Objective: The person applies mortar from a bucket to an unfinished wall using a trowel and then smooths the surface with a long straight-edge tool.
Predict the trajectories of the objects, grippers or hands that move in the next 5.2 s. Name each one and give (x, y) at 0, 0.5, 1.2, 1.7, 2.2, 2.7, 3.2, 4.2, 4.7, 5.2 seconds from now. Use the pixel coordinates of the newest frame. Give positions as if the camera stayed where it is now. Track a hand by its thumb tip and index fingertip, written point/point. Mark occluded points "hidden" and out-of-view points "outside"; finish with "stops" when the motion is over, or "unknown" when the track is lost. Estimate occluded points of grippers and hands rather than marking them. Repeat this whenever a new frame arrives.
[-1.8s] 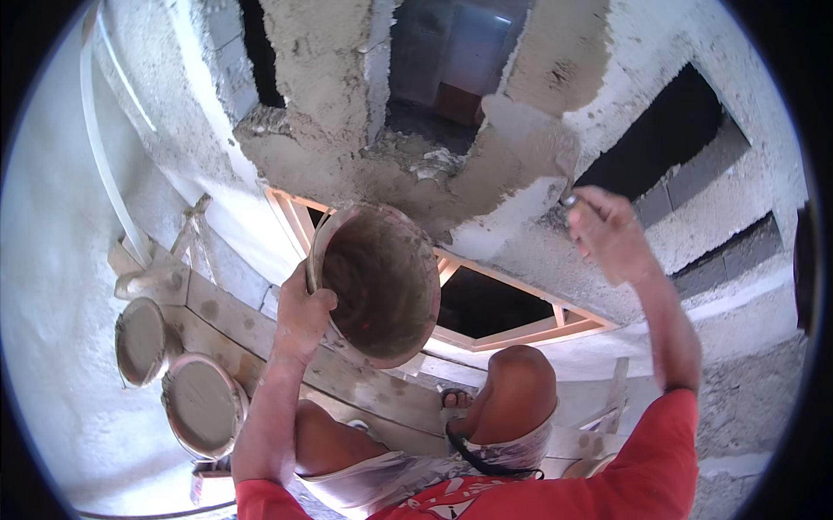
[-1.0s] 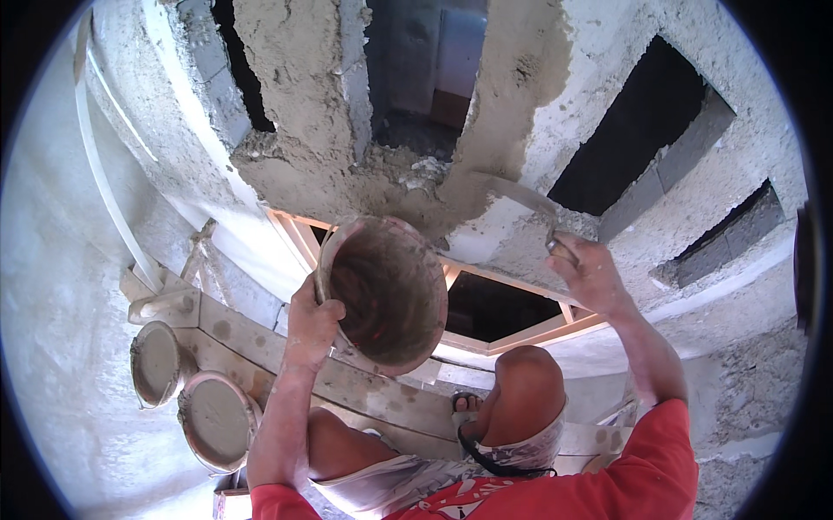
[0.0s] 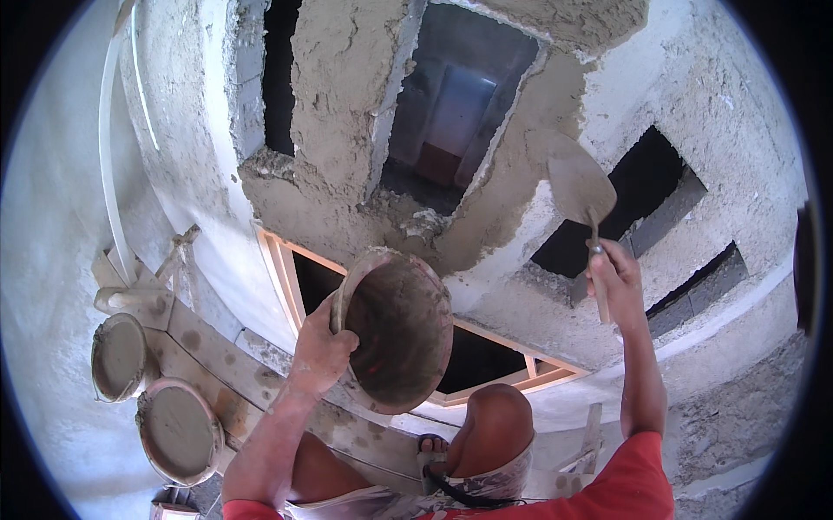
pinkish mortar bucket: (394, 330) (392, 329) (376, 324) (394, 316) (380, 300) (370, 311) (351, 322) (311, 231) (252, 215) (117, 169)
wooden-handled metal trowel: (588, 205) (541, 234) (401, 283) (399, 291) (397, 299) (421, 284) (392, 304) (522, 238) (636, 114) (667, 38)
left hand: (353, 340)/(353, 305) (348, 338)/(349, 297) (329, 334)/(324, 301) (355, 326)/(339, 287) (323, 329)/(320, 286) (321, 335)/(308, 291) (327, 341)/(316, 289) (268, 309)/(251, 254) (135, 349)/(145, 264) unknown
right hand: (596, 259)/(591, 252) (548, 283)/(545, 277) (444, 334)/(433, 304) (425, 343)/(422, 344) (428, 333)/(422, 311) (464, 311)/(438, 289) (423, 319)/(397, 309) (561, 296)/(545, 235) (714, 175)/(680, 160) (739, 72)/(710, 80)

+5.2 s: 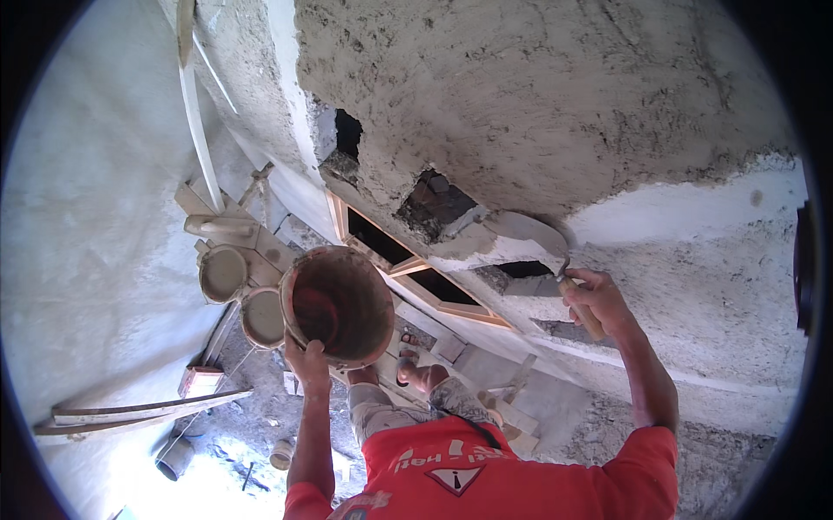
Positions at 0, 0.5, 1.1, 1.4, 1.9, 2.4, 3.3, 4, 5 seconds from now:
pinkish mortar bucket: (337, 307) (350, 320) (333, 344) (335, 354) (335, 353) (384, 322) (423, 321) (461, 305) (406, 291)
wooden-handled metal trowel: (549, 247) (612, 242) (527, 242) (569, 227) (632, 241) (463, 325) (477, 332) (473, 299) (510, 329)
left hand: (317, 344)/(301, 318) (328, 363)/(312, 337) (316, 393)/(292, 363) (318, 401)/(294, 371) (318, 406)/(294, 376) (349, 400)/(323, 358) (372, 381)/(328, 319) (403, 385)/(395, 311) (334, 364)/(314, 294)
right hand: (570, 295)/(564, 276) (616, 307)/(613, 280) (535, 289)/(536, 268) (579, 283)/(573, 261) (637, 302)/(632, 282) (516, 371)/(501, 335) (494, 339)/(478, 321) (481, 327)/(478, 302) (565, 366)/(536, 357)

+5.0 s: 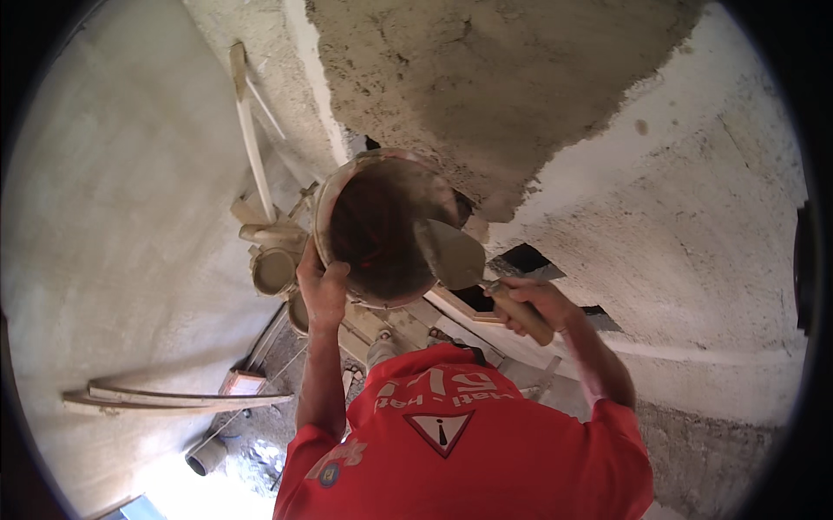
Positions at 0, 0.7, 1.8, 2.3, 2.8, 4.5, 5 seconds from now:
pinkish mortar bucket: (387, 229) (368, 269) (374, 272) (372, 271) (364, 273) (309, 443) (309, 443)
wooden-handled metal trowel: (466, 266) (544, 254) (649, 207) (596, 157) (668, 165) (464, 289) (517, 324)
left hand: (343, 267)/(336, 231) (334, 297)/(329, 271) (347, 301)/(341, 278) (341, 300)/(337, 279) (336, 301)/(331, 282) (341, 445)/(333, 451) (335, 359)/(330, 357)
right hand: (510, 294)/(493, 294) (590, 292)/(589, 257) (700, 252)/(701, 229) (628, 219)/(635, 204) (690, 245)/(693, 225) (474, 307)/(480, 299) (524, 341)/(530, 349)

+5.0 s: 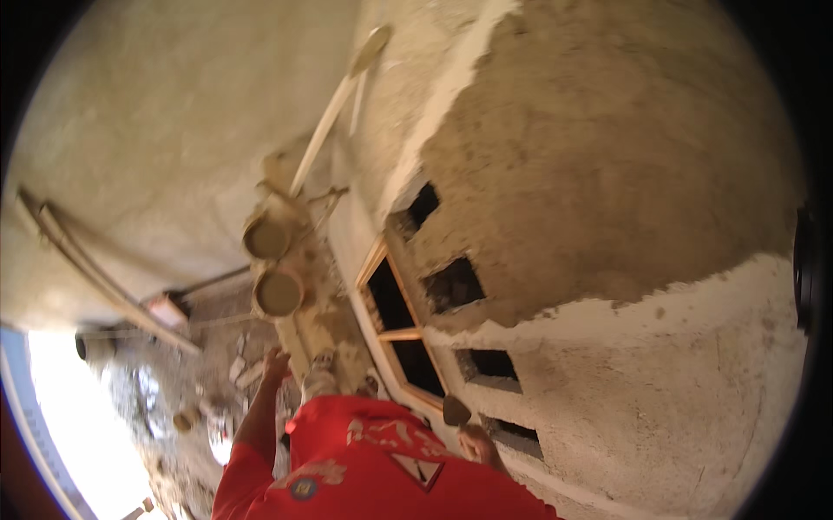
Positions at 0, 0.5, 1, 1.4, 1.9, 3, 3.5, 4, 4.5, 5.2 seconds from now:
wooden-handled metal trowel: (457, 415) (447, 410) (406, 315) (338, 296) (269, 237) stops
long straight-edge screed: (336, 104) (336, 104) (336, 104) (336, 104) (336, 104) (336, 104) (356, 87) (351, 102) (348, 113) (384, 242)
left hand: (287, 354)/(283, 349) (406, 350)/(402, 342) (415, 324)/(416, 334) (329, 273)/(333, 278) (270, 241)/(261, 240) (342, 177)/(337, 175) (355, 97)/(346, 85) (363, 98)/(355, 86) (360, 121)/(355, 104) (390, 149)/(387, 153)
right hand: (459, 432)/(461, 441) (450, 426)/(450, 429) (408, 343)/(406, 336) (406, 324)/(410, 314) (430, 337)/(435, 331) (431, 410)/(433, 402) (415, 417)/(425, 417) (397, 429)/(408, 430) (398, 391)/(404, 389) (438, 390)/(428, 367)

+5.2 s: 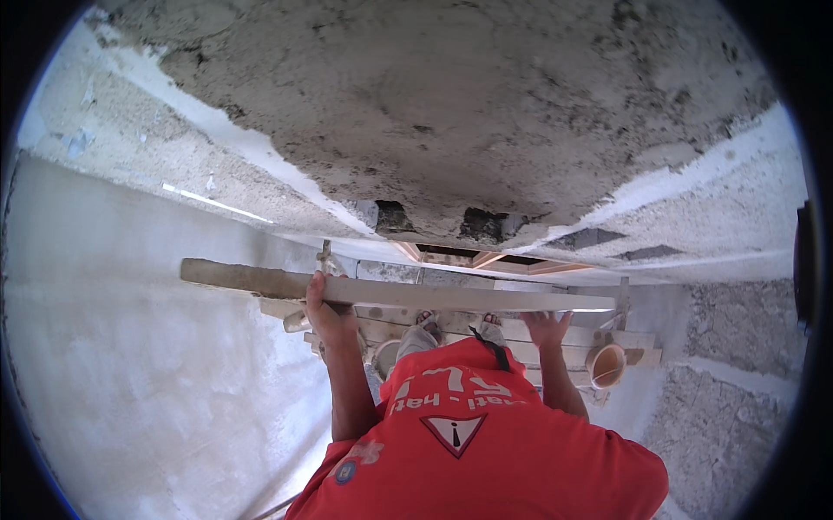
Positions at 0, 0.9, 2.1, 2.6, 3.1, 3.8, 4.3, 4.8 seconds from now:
long straight-edge screed: (410, 295) (446, 220) (444, 230) (470, 218) (439, 213) (469, 198) (498, 189) (513, 169)
left hand: (315, 278)/(318, 275) (309, 201)/(315, 202) (305, 204)/(313, 206) (317, 192)/(329, 192) (280, 191)/(291, 191) (291, 173)/(303, 172) (312, 162)/(324, 161) (324, 140)/(337, 137)
right hand: (571, 309)/(545, 298) (552, 235)/(537, 230) (553, 235)/(542, 232) (616, 235)/(602, 230) (557, 228)/(544, 223) (634, 223)/(619, 216) (679, 223)/(664, 215) (708, 222)/(693, 212)

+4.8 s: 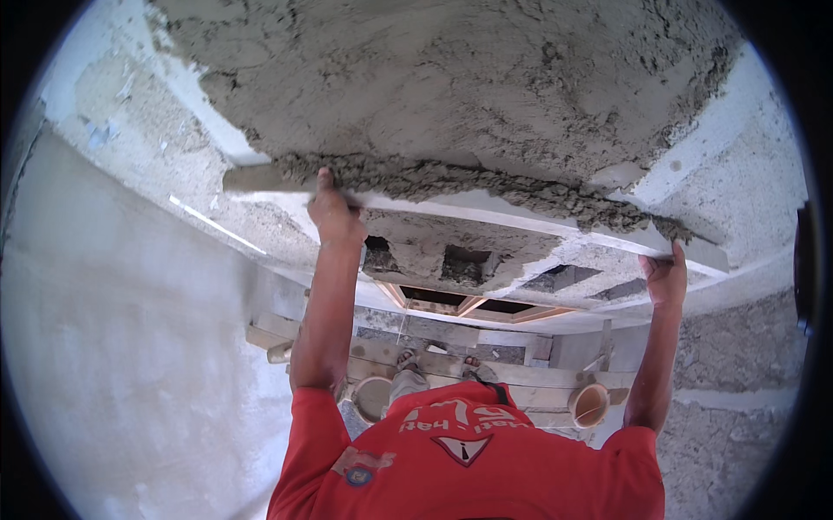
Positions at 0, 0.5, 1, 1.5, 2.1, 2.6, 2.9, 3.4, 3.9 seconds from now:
long straight-edge screed: (488, 208) (491, 219) (453, 320) (461, 347) (469, 361) (477, 366) (470, 362) (466, 350) (431, 356)
left hand: (323, 170)/(334, 170) (314, 194)/(324, 185) (341, 325)/(348, 323) (365, 364)/(377, 363) (377, 380)/(390, 378) (387, 390)/(396, 384) (390, 390)/(401, 382) (389, 398)/(398, 389) (383, 420)/(388, 403)
right hand: (675, 242)/(661, 236) (682, 250)/(667, 239) (652, 283)/(636, 276) (640, 289)/(624, 282) (633, 291)/(620, 283) (631, 299)/(611, 279) (610, 311)/(584, 288) (551, 319)/(526, 296) (459, 358)/(437, 335)

